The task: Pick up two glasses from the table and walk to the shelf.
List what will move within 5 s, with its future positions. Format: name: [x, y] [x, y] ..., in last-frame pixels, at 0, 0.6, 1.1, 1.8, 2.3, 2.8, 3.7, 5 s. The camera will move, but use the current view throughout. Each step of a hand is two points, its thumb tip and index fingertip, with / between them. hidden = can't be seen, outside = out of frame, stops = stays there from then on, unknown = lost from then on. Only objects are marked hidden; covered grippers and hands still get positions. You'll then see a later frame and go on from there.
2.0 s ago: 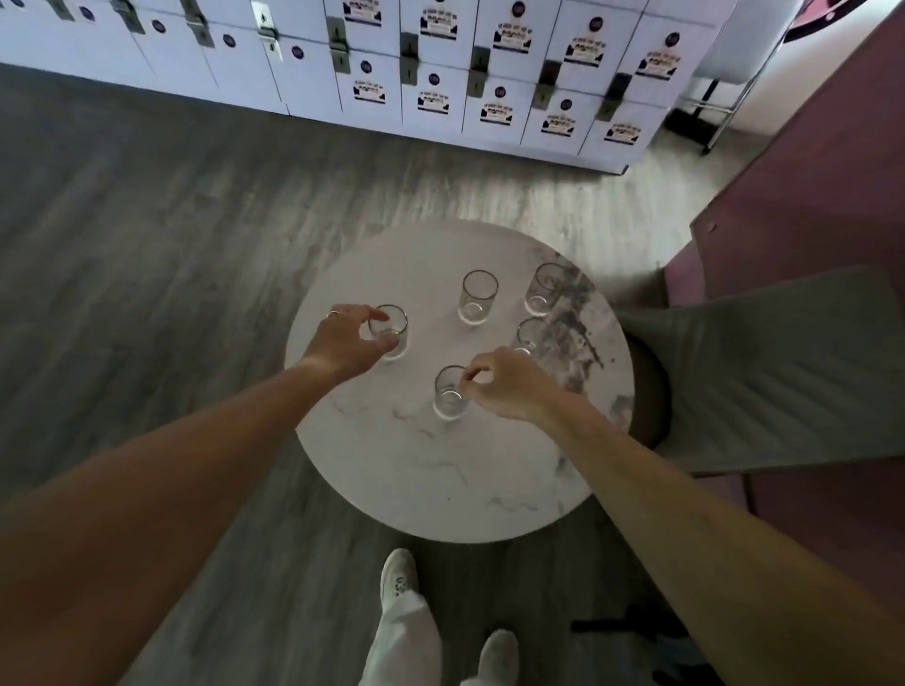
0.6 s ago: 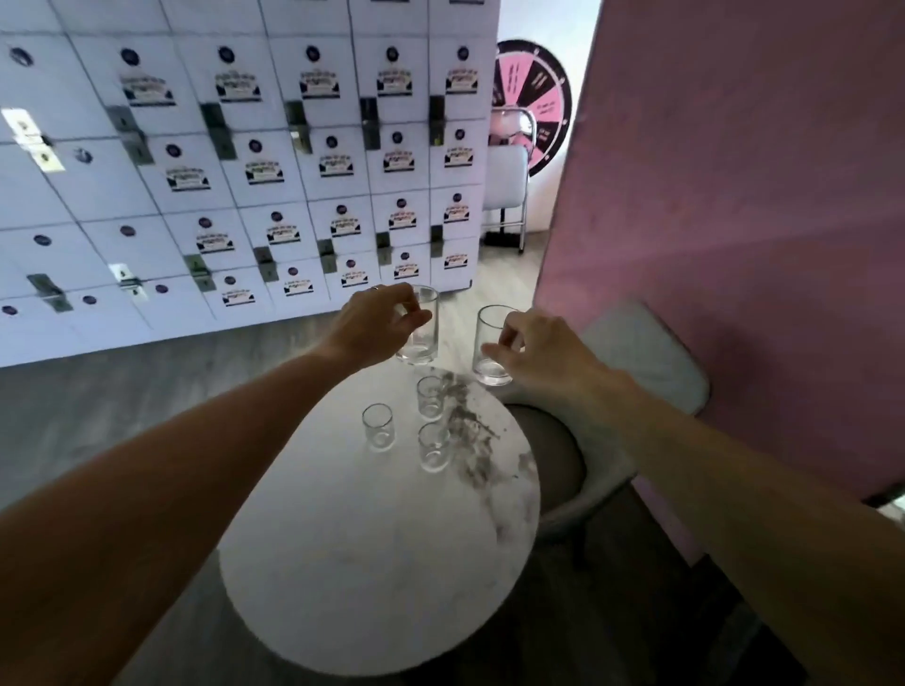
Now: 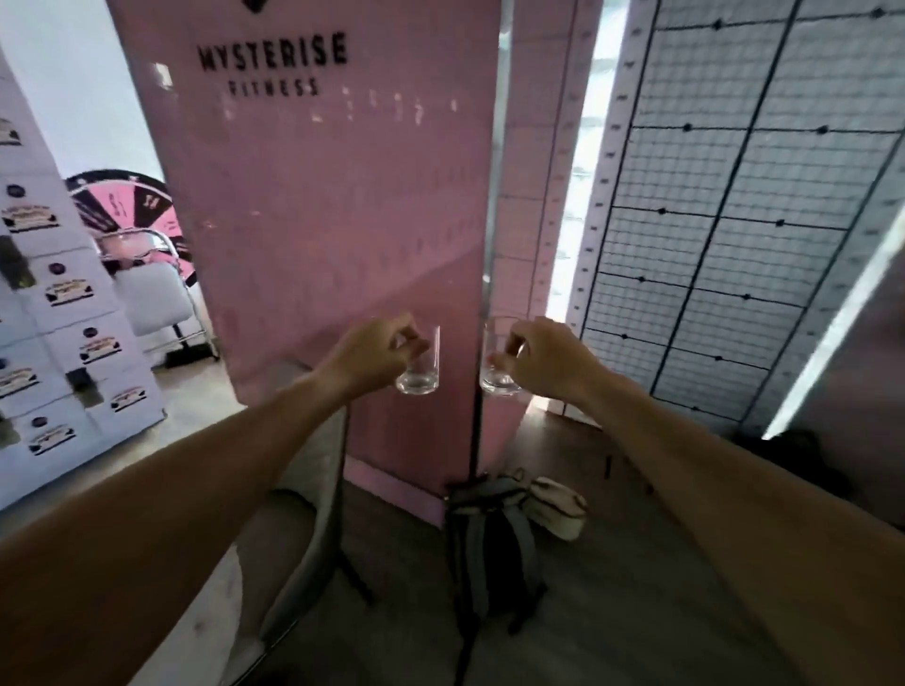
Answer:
clear drinking glass: [419, 359] outside outside outside outside outside outside outside
clear drinking glass: [499, 356] outside outside outside outside outside outside outside
left hand: [438, 345]/[427, 352] outside outside outside outside outside outside outside
right hand: [502, 360]/[523, 364] outside outside outside outside outside outside outside

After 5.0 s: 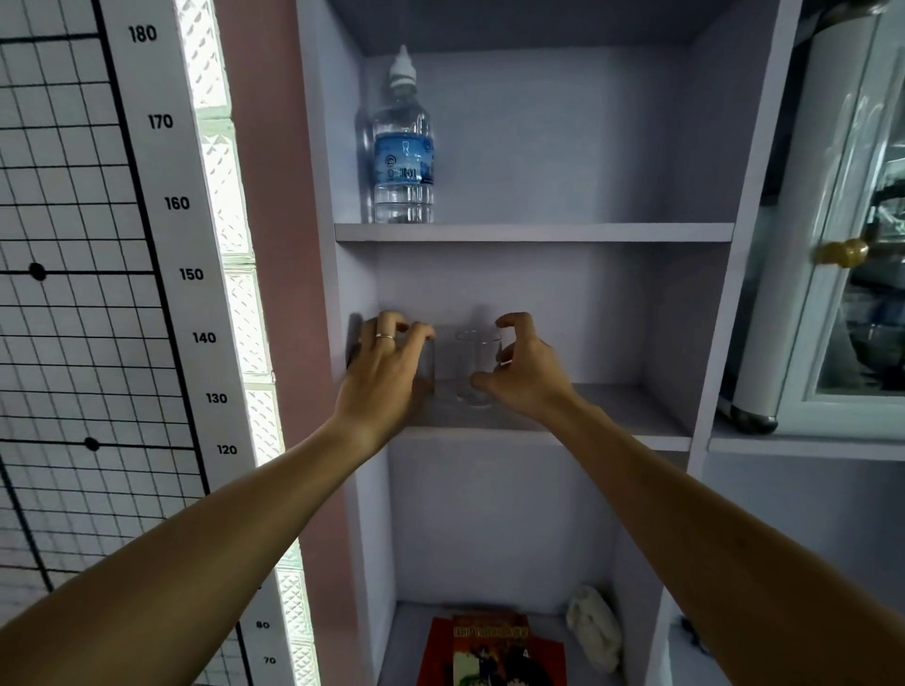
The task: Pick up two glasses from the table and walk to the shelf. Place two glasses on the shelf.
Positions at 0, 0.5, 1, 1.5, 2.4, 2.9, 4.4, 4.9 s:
clear drinking glass: [419, 365] [404, 359] [400, 353] [398, 351] hidden hidden hidden hidden
clear drinking glass: [477, 368] [455, 361] [448, 356] [443, 355] hidden hidden hidden hidden
left hand: [418, 382]/[421, 343] [405, 382]/[401, 380] [415, 393]/[401, 397] [421, 390]/[400, 397] unknown
right hand: [468, 377]/[496, 326] [462, 374]/[469, 362] [468, 373]/[456, 363] [461, 381]/[452, 371] unknown

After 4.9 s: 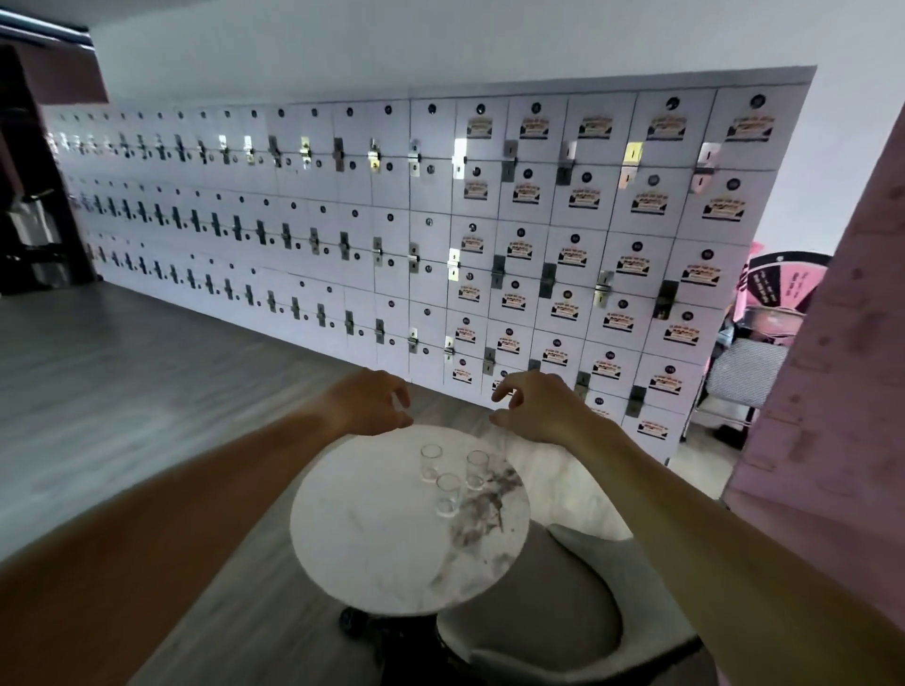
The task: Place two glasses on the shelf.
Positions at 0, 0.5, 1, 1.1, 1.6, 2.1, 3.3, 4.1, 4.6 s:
clear drinking glass: [430, 463] [430, 463] [430, 463] [430, 463] [432, 464] [427, 401] outside hidden hidden
clear drinking glass: [448, 495] [448, 495] [448, 495] [448, 495] [449, 496] [455, 410] outside hidden hidden
left hand: [410, 421]/[406, 408] [418, 426]/[415, 420] [415, 455]/[419, 443] [416, 460]/[421, 445] [430, 464]/[426, 464] [431, 394]/[423, 393] outside unknown
right hand: [488, 414]/[491, 402] [467, 426]/[471, 417] [450, 466]/[451, 463] [448, 474]/[451, 473] [444, 496]/[448, 496] [448, 402]/[458, 403] outside unknown

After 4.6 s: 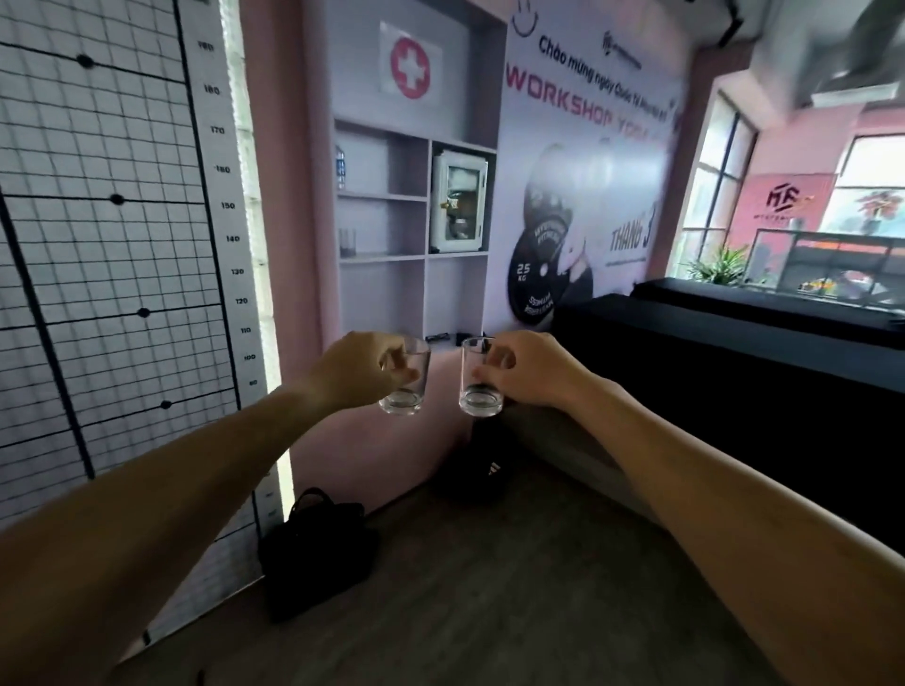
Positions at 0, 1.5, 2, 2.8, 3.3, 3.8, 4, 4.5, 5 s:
clear drinking glass: [404, 376] [422, 281] [390, 246] [358, 239] stops
clear drinking glass: [481, 376] [458, 287] [417, 249] [380, 236] [376, 237] stops
left hand: [416, 374]/[405, 369] [425, 280]/[420, 279] [394, 245]/[388, 247] [360, 238]/[357, 240] [353, 242]/[357, 241] [356, 238]/[351, 236] [359, 238]/[349, 231] [349, 239]/[347, 228] [353, 248]/[350, 244]
right hand: [471, 374]/[492, 376] [453, 285]/[460, 286] [413, 249]/[420, 250] [376, 236]/[379, 238] [372, 237]/[373, 239] [367, 238]/[369, 240] [364, 238]/[362, 235] [361, 238]/[358, 228] [364, 236]/[367, 233]

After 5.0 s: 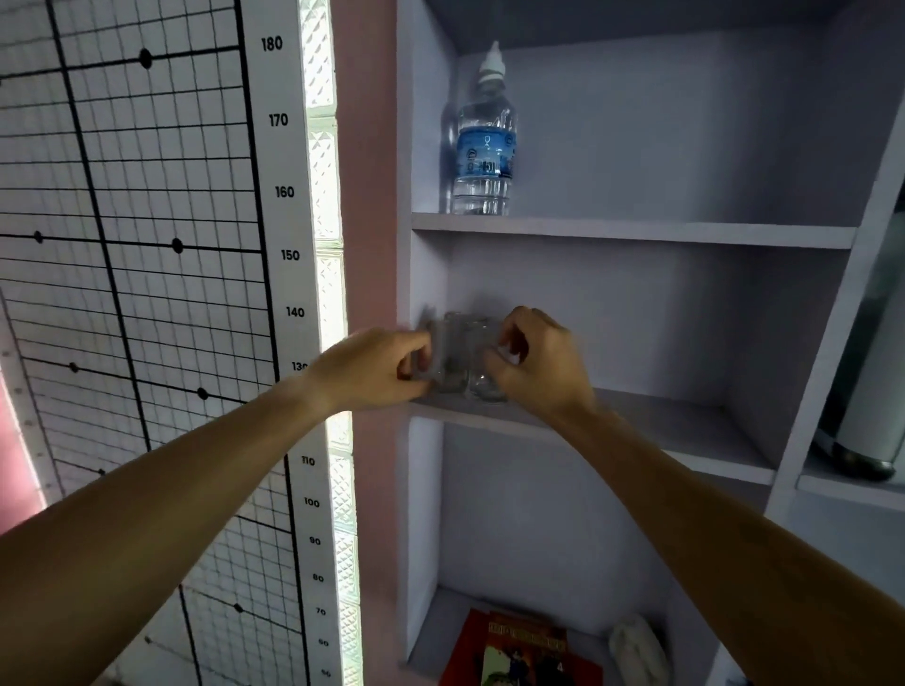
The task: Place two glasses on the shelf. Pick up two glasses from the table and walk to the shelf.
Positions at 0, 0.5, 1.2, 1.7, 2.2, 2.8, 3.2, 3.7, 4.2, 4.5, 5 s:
left hand: [432, 385]/[422, 371] [109, 495]/[76, 493] unknown
right hand: [486, 352]/[503, 346] [176, 460]/[186, 433] unknown

